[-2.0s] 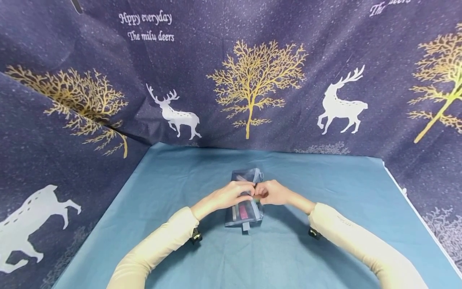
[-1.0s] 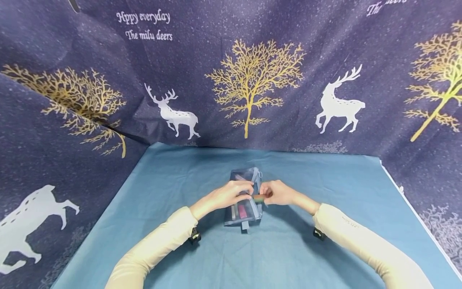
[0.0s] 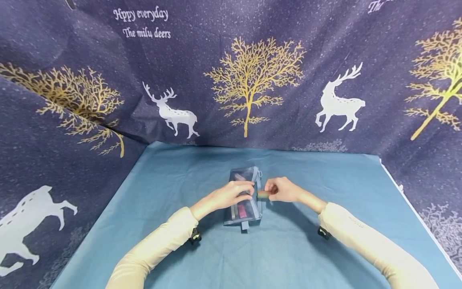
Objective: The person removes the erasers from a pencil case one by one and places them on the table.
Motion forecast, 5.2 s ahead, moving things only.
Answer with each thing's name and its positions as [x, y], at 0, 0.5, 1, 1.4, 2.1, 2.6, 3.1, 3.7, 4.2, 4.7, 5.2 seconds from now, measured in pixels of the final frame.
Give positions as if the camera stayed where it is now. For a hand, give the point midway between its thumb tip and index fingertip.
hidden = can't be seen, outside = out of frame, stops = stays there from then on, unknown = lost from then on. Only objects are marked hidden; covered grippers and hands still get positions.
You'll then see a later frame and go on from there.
green and orange eraser: [263, 194] [266, 191] [269, 190] [272, 191] [276, 195] [279, 197] stops
right hand: [268, 197] [270, 193] [274, 192] [277, 194] [282, 198] [284, 199] [284, 200] [282, 196] [280, 192] [276, 190] [273, 189]

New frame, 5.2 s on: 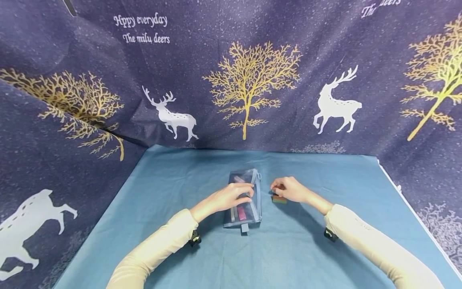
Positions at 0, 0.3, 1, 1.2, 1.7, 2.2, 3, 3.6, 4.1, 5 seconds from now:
right hand: [272, 191] [270, 191] [264, 192] [261, 193] [255, 194] [252, 199] [254, 201] [253, 200] [252, 200] [252, 205]

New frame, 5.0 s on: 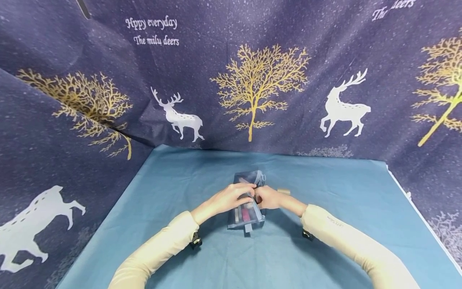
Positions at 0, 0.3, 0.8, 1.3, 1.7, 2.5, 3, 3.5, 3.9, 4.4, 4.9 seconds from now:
white eraser: hidden [251, 205] [255, 202] [260, 201] [263, 200] [268, 197] [271, 194] [272, 192] [275, 188] [277, 186] [278, 184]
right hand: [256, 207] [257, 205] [256, 204] [262, 204] [265, 203] [270, 200] [272, 196] [274, 194] [276, 191] [279, 190] [280, 186]

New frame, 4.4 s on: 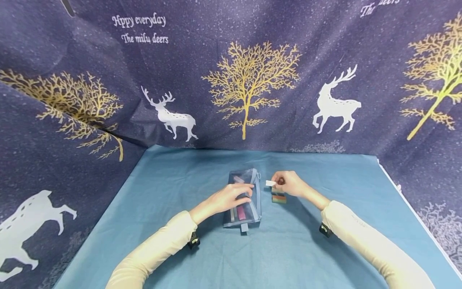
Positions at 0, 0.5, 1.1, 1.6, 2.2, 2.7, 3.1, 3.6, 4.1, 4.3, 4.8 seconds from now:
white eraser: [271, 183] [272, 181] [278, 179] [283, 181] [283, 183] hidden hidden hidden hidden [286, 184] [286, 184]
right hand: [273, 187] [274, 183] [281, 181] [285, 184] [287, 185] [278, 180] [272, 183] [267, 188] [262, 194] [259, 196] [252, 202]

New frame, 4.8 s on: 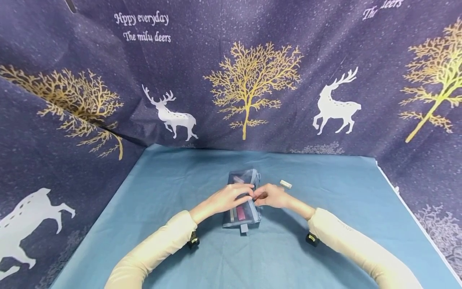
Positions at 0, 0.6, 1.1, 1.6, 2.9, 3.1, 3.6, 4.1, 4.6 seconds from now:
right hand: [252, 203] [250, 207] [250, 208] [246, 207] [241, 207] [243, 208] [252, 209] [252, 211] [254, 212]

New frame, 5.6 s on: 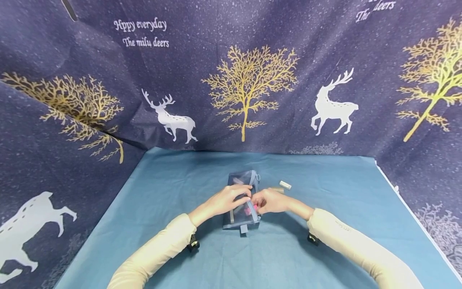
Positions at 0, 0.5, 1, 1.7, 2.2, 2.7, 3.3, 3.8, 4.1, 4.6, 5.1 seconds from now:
pink eraser: [252, 210] [256, 208] [257, 208] [260, 206] [261, 204] [265, 201] [268, 200] [272, 197] [277, 194] [280, 196] [287, 197]
right hand: [255, 211] [256, 211] [258, 211] [262, 209] [262, 208] [266, 205] [269, 203] [273, 199] [278, 198] [283, 200] [288, 202]

